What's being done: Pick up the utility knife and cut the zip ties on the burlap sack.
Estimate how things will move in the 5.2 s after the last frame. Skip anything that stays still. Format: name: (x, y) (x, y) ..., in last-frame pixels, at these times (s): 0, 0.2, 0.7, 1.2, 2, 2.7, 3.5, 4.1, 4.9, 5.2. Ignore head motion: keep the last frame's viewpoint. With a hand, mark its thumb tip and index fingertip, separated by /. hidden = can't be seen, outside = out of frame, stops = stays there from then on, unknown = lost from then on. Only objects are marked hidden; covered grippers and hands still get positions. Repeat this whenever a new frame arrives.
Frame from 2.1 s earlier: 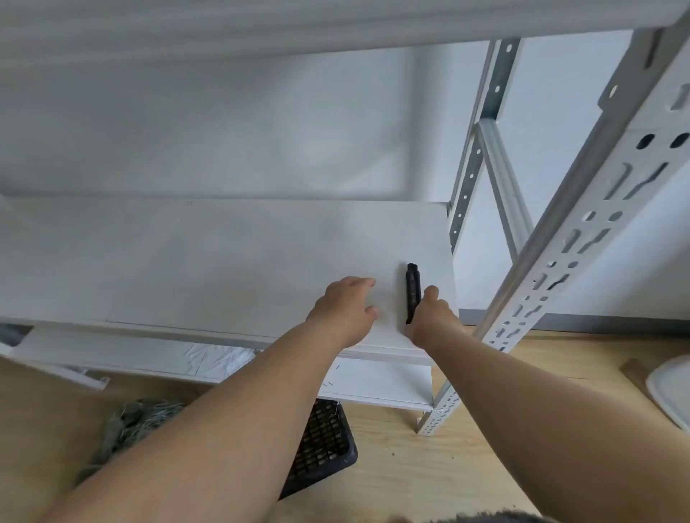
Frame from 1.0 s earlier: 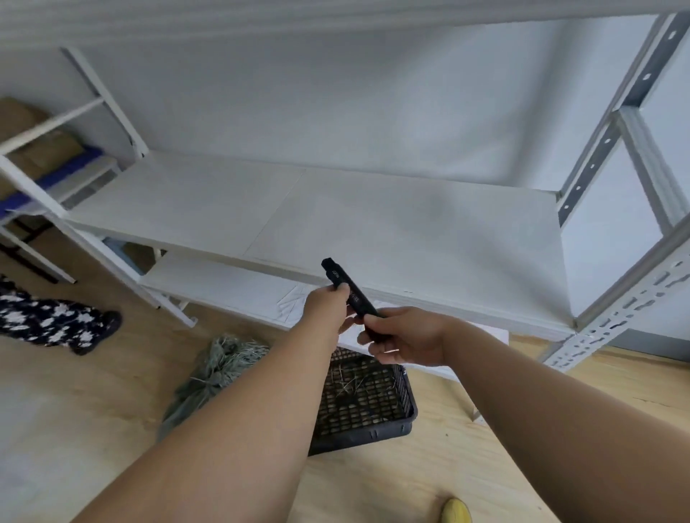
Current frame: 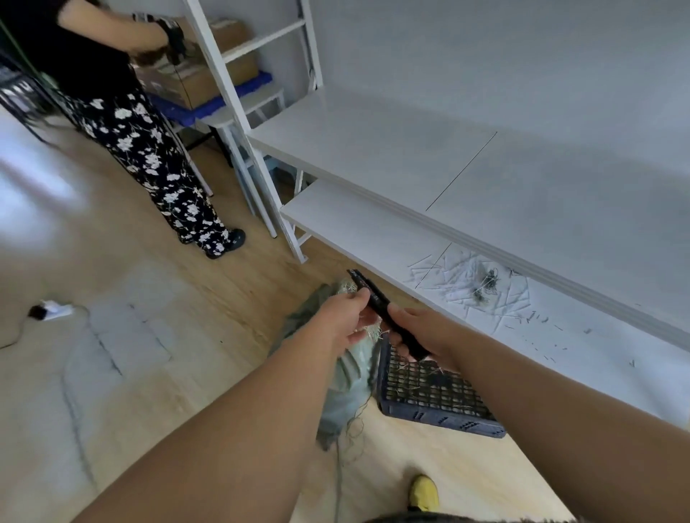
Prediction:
black utility knife: (387, 314) (384, 292) (388, 288) (330, 313) (350, 363) (338, 327) (343, 303) (344, 313) (347, 331) (349, 332)
green woven sack: (336, 372) (336, 372) (336, 372) (336, 372) (336, 372) (338, 357) (345, 350) (344, 358) stops
left hand: (368, 292)/(374, 299) (364, 275)/(372, 281) (341, 262)/(344, 266) (299, 280)/(304, 285) (331, 352)/(339, 345) (323, 324)/(320, 314) (322, 317)/(322, 310) (330, 333)/(331, 313) (332, 325)/(335, 323) (332, 328)/(335, 327)
right hand: (387, 307)/(381, 329) (382, 282)/(377, 307) (383, 282)/(375, 285) (315, 312)/(323, 312) (343, 360)/(348, 358) (331, 328)/(337, 323) (331, 302)/(340, 299) (333, 305)/(338, 310) (339, 327)/(342, 327) (335, 328)/(345, 327)

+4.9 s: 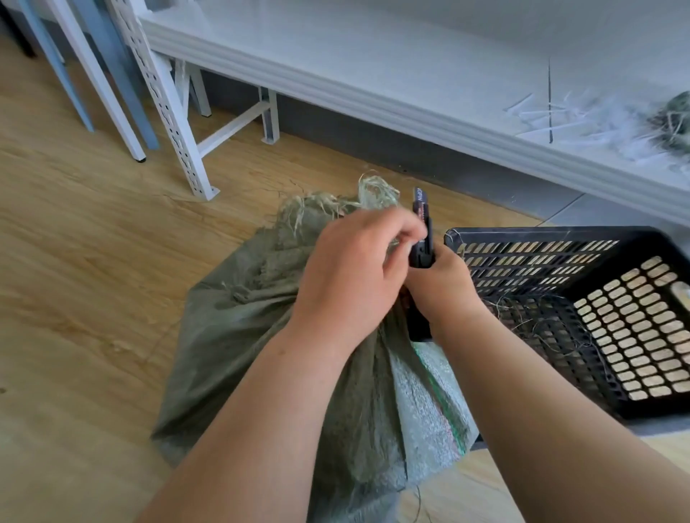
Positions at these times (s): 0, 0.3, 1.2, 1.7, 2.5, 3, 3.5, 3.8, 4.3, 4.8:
black utility knife: (420, 265) (431, 266) (533, 346) (524, 362) (521, 360) (517, 349) (499, 354) (504, 349) (514, 405) (498, 402)
green woven sack: (340, 367) (350, 375) (528, 467) (572, 476) (553, 487) (535, 473) (518, 469) (507, 470) (495, 451) (493, 452)
white zip tie: hidden hidden (446, 335) (465, 344) (457, 351) (453, 356) (440, 347) (437, 341) (427, 324) (426, 327)
left hand: (401, 241)/(414, 231) (383, 263)/(390, 256) (448, 358)/(456, 303) (460, 370)/(488, 332) (470, 339)/(472, 333) (465, 361)/(461, 351) (457, 353)/(464, 350) (451, 348)/(458, 344) (445, 327)/(451, 322) (446, 330)/(445, 326)
right hand: (389, 262)/(402, 257) (383, 264)/(411, 257) (486, 331)/(496, 336) (475, 354)/(494, 353) (475, 354)/(493, 352) (476, 355)/(480, 341) (461, 357)/(463, 341) (466, 350)/(471, 335) (475, 365)/(486, 372) (471, 366)/(478, 370)

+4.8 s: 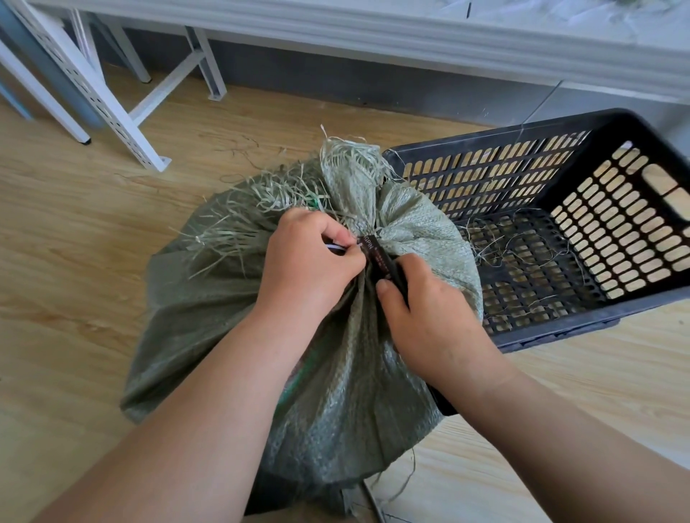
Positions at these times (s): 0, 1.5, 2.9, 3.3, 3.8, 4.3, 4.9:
black utility knife: (408, 307) (395, 283) (428, 254) (422, 263) (431, 259) (433, 284) (401, 250)
white zip tie: (337, 247) (334, 243) (352, 247) (355, 248) (358, 249) (334, 236) (336, 245)
left hand: (356, 247)/(354, 241) (337, 250)/(339, 235) (359, 250)/(366, 233) (373, 198)/(382, 184) (386, 272)/(382, 228) (344, 256)/(345, 229) (353, 256)/(347, 243)
right hand: (378, 276)/(388, 280) (375, 274)/(377, 253) (379, 230)/(397, 235) (386, 236)/(398, 253) (387, 228)/(403, 241) (380, 266)/(406, 282) (359, 260)/(371, 245)

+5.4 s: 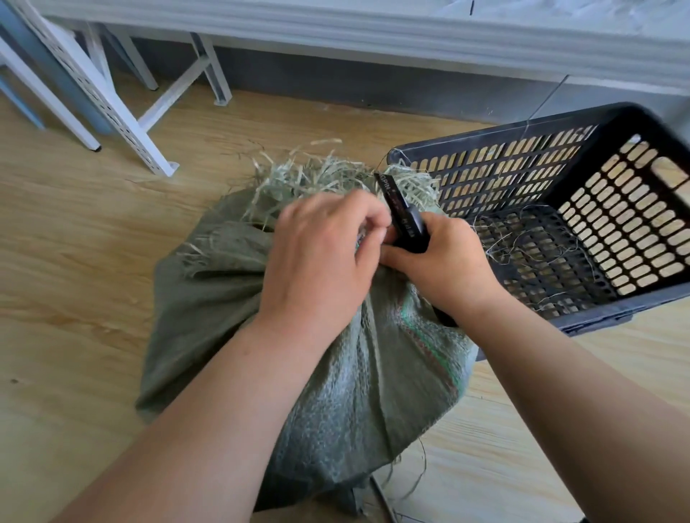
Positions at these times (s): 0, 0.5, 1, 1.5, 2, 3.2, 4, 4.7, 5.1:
black utility knife: (415, 242) (410, 247) (409, 246) (446, 218) (427, 291) (416, 260) (398, 255) (408, 244) (418, 218)
green woven sack: (326, 350) (323, 352) (325, 348) (324, 334) (325, 331) (326, 332) (323, 341) stops
white zip tie: (349, 253) (353, 264) (349, 250) (339, 237) (343, 225) (350, 227) (347, 225) (351, 219) (339, 231)
left hand: (383, 222)/(384, 216) (367, 273)/(365, 256) (360, 262)/(361, 248) (353, 251)/(359, 232) (355, 239)/(360, 220) (358, 245)/(367, 201) (370, 252)/(361, 235) (368, 241)/(361, 233) (364, 241)/(361, 236)
right hand: (374, 250)/(390, 248) (371, 258)/(377, 253) (372, 254)/(373, 248) (410, 192)/(411, 214) (382, 251)/(394, 266) (385, 252)/(405, 245) (369, 251)/(392, 261) (376, 237)/(400, 251) (382, 212)/(407, 232)

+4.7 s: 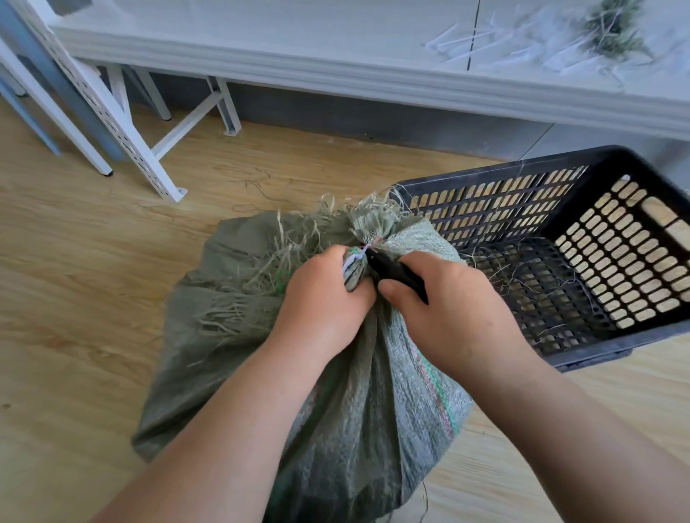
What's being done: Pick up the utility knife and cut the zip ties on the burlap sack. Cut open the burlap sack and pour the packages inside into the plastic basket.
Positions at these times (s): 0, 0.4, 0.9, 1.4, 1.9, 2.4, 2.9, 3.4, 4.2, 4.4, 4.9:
black utility knife: (411, 283) (421, 257) (428, 269) (373, 204) (565, 117) (590, 77) (609, 50) (588, 98) (497, 236) (472, 244) (371, 212)
green woven sack: (326, 369) (323, 373) (327, 364) (371, 288) (371, 288) (371, 288) (371, 288) (371, 288) (371, 288) (371, 288) (317, 358)
white zip tie: (356, 256) (344, 266) (297, 234) (290, 141) hidden hidden hidden hidden hidden hidden hidden
left hand: (372, 277)/(365, 268) (368, 277)/(365, 271) (324, 239)/(303, 209) (302, 144)/(301, 144) (378, 1)/(376, 5) outside outside (600, 85)/(587, 107) (375, 182)/(375, 171) (305, 219)/(283, 201) (292, 262)/(336, 195)
right hand: (381, 275)/(403, 289) (386, 251)/(410, 271) (375, 276)/(390, 260) (307, 182)/(332, 188) (498, 67)/(500, 72) outside/(545, 15) outside/(582, 5) (621, 11)/(580, 35) (483, 225)/(478, 194) (456, 249)/(448, 208) (303, 244)/(368, 217)

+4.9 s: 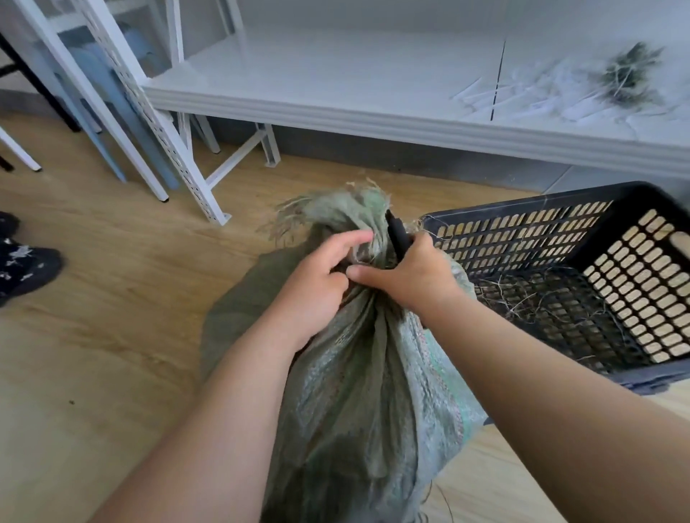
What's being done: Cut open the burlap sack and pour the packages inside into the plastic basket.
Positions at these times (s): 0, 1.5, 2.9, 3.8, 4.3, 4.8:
black utility knife: (404, 244) (532, 296) outside outside (680, 257) (442, 270)
green woven sack: (350, 372) (371, 378) (572, 348) stops
left hand: (338, 285)/(376, 230) (362, 313)/(348, 273) (661, 165)/(689, 172) (686, 144)/(682, 152) (559, 190)/(550, 180) (310, 276)/(298, 255)
right hand: (346, 270)/(400, 247) (496, 289)/(511, 292) outside/(682, 244) outside/(674, 264) (637, 254)/(636, 244) (422, 290)/(416, 281)

